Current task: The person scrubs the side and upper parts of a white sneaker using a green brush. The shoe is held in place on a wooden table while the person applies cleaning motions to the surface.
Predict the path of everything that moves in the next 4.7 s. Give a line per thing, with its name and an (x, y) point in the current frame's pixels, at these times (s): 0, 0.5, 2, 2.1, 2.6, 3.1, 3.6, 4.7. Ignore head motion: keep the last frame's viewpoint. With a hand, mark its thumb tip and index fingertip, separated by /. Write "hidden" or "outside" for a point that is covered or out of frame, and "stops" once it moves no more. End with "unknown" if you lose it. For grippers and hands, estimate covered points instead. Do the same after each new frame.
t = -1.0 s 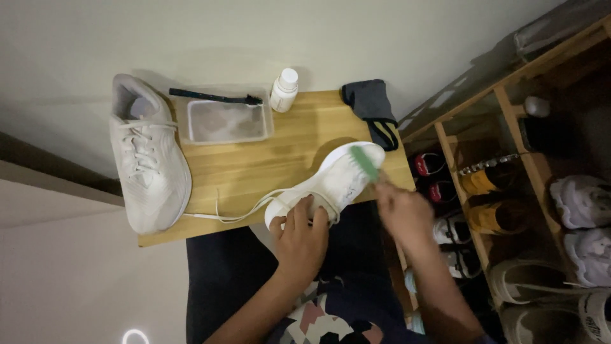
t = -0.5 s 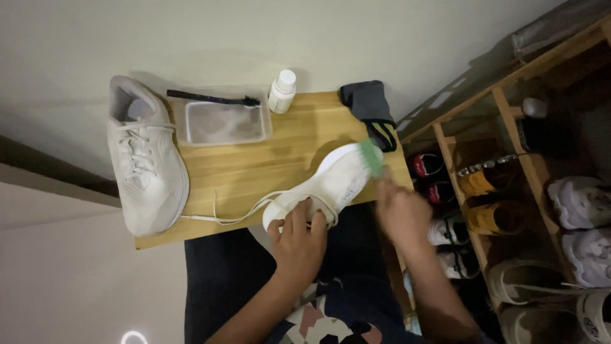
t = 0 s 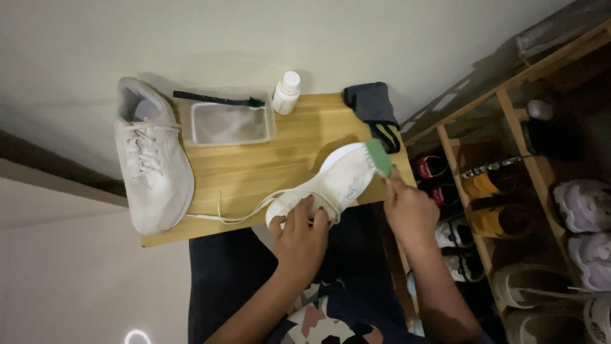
green scrub brush: (381, 161) (357, 170) (377, 161) (381, 157) (364, 160) (356, 162) (383, 156) (369, 162)
right hand: (388, 184)/(390, 173) (365, 193)/(370, 176) (382, 184)/(383, 177) (386, 183)/(388, 170) (370, 184)/(371, 182) (363, 185)/(371, 190) (390, 181)/(392, 172) (379, 187)/(382, 167)

